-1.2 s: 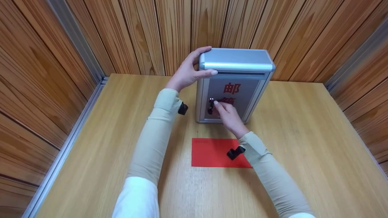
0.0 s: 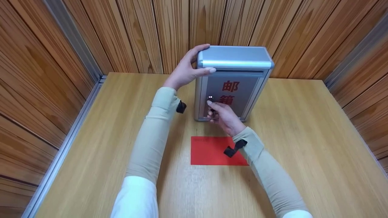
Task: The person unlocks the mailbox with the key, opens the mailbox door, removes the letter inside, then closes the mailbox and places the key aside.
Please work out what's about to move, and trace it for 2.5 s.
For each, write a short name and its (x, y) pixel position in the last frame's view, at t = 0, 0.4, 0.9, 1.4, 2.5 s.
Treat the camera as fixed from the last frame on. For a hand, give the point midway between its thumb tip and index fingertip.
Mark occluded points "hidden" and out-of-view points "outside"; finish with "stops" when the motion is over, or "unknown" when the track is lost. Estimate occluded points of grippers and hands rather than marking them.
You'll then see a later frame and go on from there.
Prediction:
bunch of keys with black heads: (211, 105) (211, 104) (211, 104) (212, 108) (239, 130)
right hand: (212, 106) (212, 106) (213, 106) (213, 114) (241, 129)

